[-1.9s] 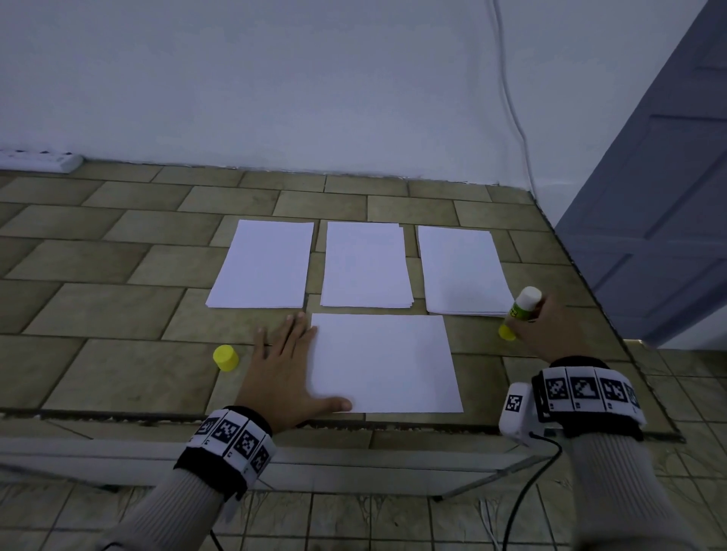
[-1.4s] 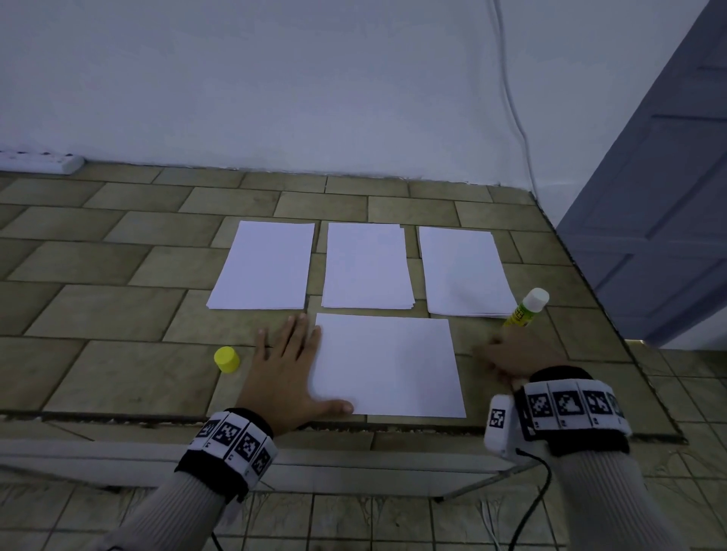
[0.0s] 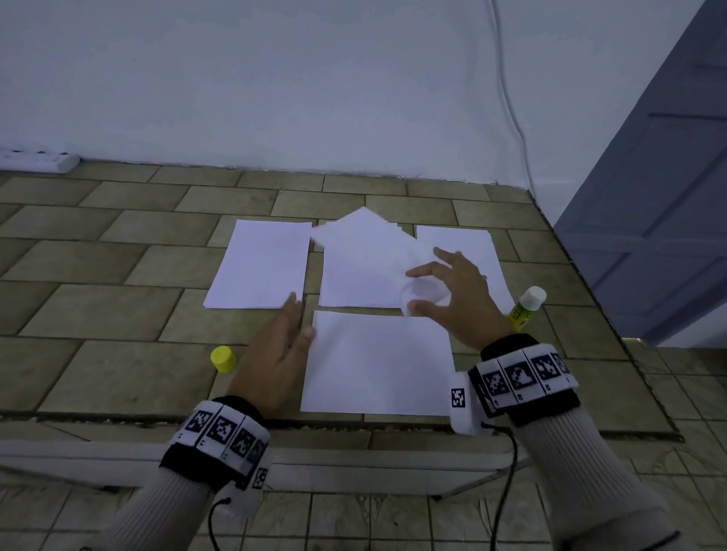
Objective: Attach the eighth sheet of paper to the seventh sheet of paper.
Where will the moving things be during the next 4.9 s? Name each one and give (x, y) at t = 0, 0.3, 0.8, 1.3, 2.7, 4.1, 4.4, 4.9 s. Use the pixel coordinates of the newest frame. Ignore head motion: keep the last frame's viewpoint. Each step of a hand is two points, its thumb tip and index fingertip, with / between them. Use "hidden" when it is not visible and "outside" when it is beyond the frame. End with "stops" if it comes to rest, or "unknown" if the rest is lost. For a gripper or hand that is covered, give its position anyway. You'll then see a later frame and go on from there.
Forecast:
white paper sheet: (375, 256) (360, 302) (368, 301) (382, 338) (384, 360) stops
left hand: (311, 325)/(299, 293) (305, 302)/(295, 271) (316, 318)/(322, 290) (326, 344)/(330, 329) (329, 370)/(323, 357) (342, 347)/(324, 326) stops
right hand: (403, 305)/(407, 278) (406, 354)/(393, 323) (421, 334)/(416, 306) (438, 353)/(439, 323) (444, 382)/(440, 350) (336, 362)/(350, 324) (343, 359)/(354, 323) (387, 353)/(404, 314)

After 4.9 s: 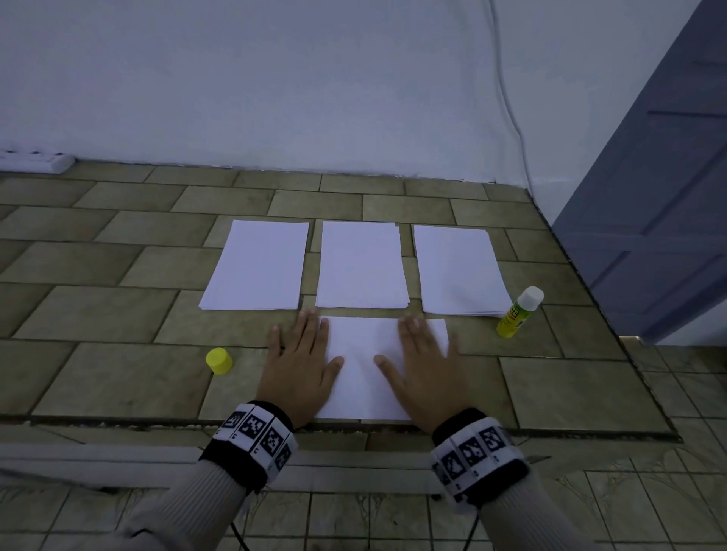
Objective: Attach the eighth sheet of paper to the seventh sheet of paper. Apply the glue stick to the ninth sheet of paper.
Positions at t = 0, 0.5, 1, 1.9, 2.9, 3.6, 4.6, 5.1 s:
white paper sheet: (376, 367) (376, 367) (376, 367) (397, 300) (360, 264) stops
white paper sheet: (259, 265) (259, 265) (259, 265) (259, 265) (259, 265) (259, 265) (261, 262) (373, 300)
left hand: (338, 349)/(319, 329) (338, 352)/(320, 332) (357, 367)/(322, 318) (352, 362)/(317, 311) (353, 363)/(324, 317) (327, 293)/(300, 263) (279, 270)/(264, 279) (350, 350)/(356, 321)
right hand: (384, 354)/(401, 315) (412, 355)/(413, 320) (414, 347)/(412, 315) (467, 263)/(454, 264) (392, 290)/(400, 280) (518, 274)/(567, 256) (497, 304)/(515, 302) (495, 305)/(514, 299)

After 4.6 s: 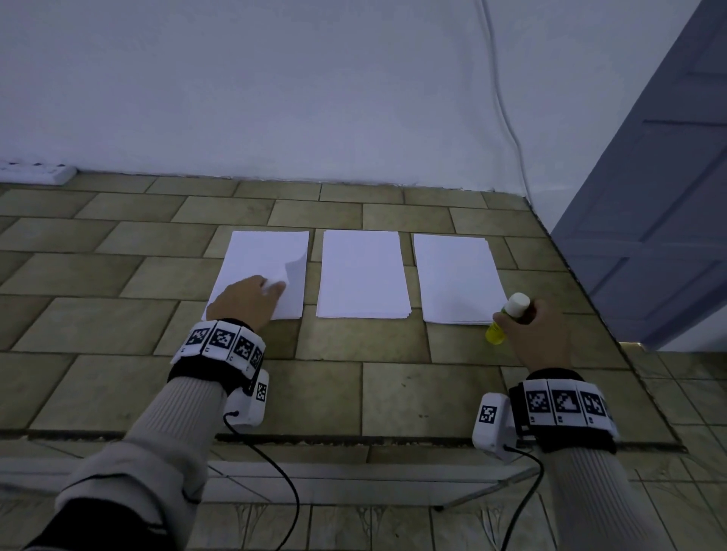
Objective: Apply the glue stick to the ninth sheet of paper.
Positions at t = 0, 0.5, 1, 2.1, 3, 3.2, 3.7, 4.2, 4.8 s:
yellow glue stick: (508, 318) (506, 318) (503, 320) (360, 321) (363, 310) (418, 311) (399, 317) (322, 338) (432, 340)
white paper sheet: (261, 273) (373, 310) (381, 376) stops
left hand: (280, 280)/(264, 289) (351, 362)/(357, 332) (307, 404)/(349, 375) (342, 389)/(321, 343) (342, 389)/(322, 340) (342, 390)/(319, 340) (341, 389)/(316, 335) (348, 401)/(319, 332) (346, 402)/(317, 335)
right hand: (497, 313)/(515, 311) (496, 314)/(515, 308) (494, 323)/(510, 309) (351, 327)/(360, 307) (360, 320)/(364, 308) (416, 318)/(421, 312) (390, 322)/(400, 317) (311, 349)/(320, 334) (423, 347)/(432, 342)

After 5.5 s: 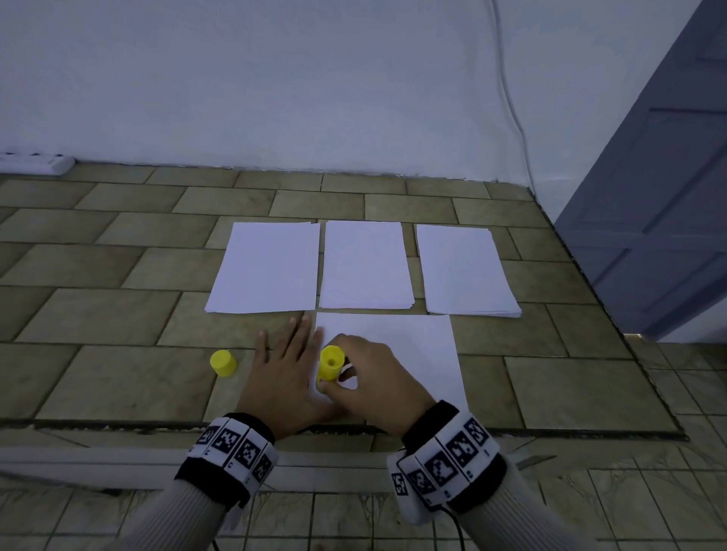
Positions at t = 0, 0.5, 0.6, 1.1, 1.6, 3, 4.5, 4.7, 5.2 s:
yellow glue stick: (329, 368) (408, 368) (432, 370) (467, 361) (337, 366) (380, 355) (466, 369) (463, 371) (450, 309)
left hand: (349, 383)/(323, 334) (354, 404)/(321, 324) stops
right hand: (319, 379)/(325, 362) (396, 376)/(399, 366) (420, 377)/(422, 370) (457, 368)/(455, 356) (327, 381)/(328, 361) (371, 365)/(371, 353) (461, 381)/(453, 371) (454, 383)/(449, 374) (444, 317)/(439, 308)

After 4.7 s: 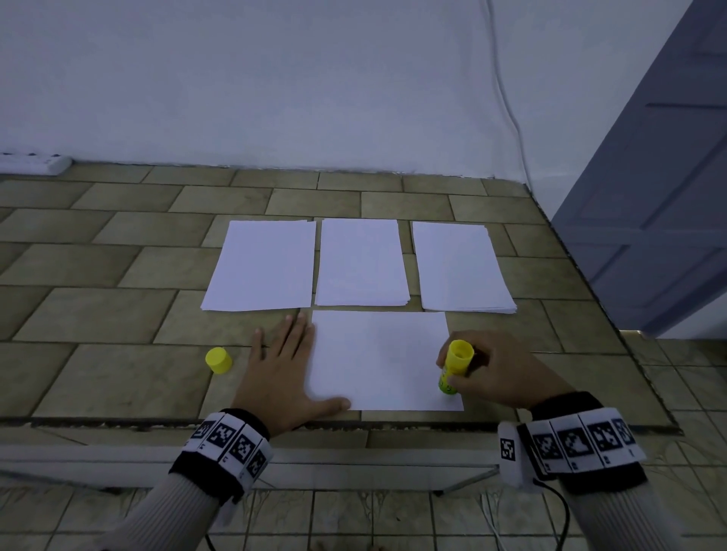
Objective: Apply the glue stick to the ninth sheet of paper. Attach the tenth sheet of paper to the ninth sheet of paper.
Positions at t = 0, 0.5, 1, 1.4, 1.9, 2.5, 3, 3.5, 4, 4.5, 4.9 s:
yellow glue stick: (454, 366) (443, 305) (460, 310) (503, 302) (518, 303) stops
white paper sheet: (459, 266) (459, 266) (459, 266) (459, 266) (459, 266) (456, 257) (451, 258) (360, 295) (368, 323) (378, 348) (378, 355)
left hand: (349, 398)/(311, 321) (349, 399)/(311, 321) (349, 400)/(311, 320) (348, 396)/(311, 321) (345, 391)/(309, 320) (342, 381)/(312, 322) (342, 382)/(311, 321) (279, 287)/(279, 274) (308, 321)/(320, 302) (328, 352)/(333, 322) (329, 359)/(331, 338)
right hand: (448, 378)/(443, 370) (439, 314)/(434, 305) (457, 312)/(468, 295) (493, 308)/(510, 295) (498, 317)/(525, 329) (432, 291)/(451, 281) (436, 286)/(454, 284) (405, 336)/(397, 306) (427, 335)/(419, 303) (436, 362)/(434, 333) (436, 368)/(432, 337)

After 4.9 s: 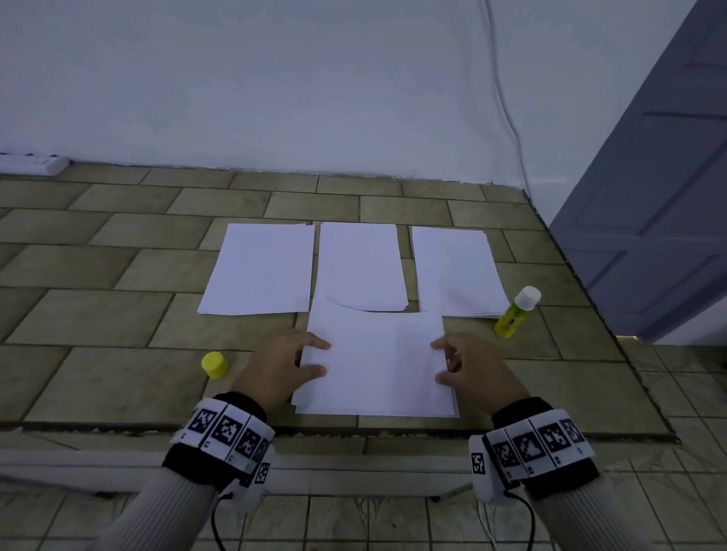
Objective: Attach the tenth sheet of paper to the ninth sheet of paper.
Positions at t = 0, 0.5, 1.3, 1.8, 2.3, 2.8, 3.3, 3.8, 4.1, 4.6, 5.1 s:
left hand: (327, 364)/(329, 343) (330, 368)/(328, 346) (324, 374)/(326, 348) (323, 376)/(325, 349) (328, 373)/(321, 338) (335, 355)/(315, 338) (335, 358)/(315, 340) (335, 356)/(315, 340) (331, 356)/(312, 341) (344, 360)/(316, 328) (355, 383)/(320, 323)
right hand: (434, 374)/(430, 343) (439, 378)/(435, 346) (441, 377)/(435, 343) (440, 377)/(435, 343) (439, 374)/(431, 341) (384, 361)/(397, 330) (356, 367)/(368, 326) (358, 355)/(375, 316) (342, 363)/(356, 327) (424, 355)/(434, 322) (411, 350)/(412, 323)

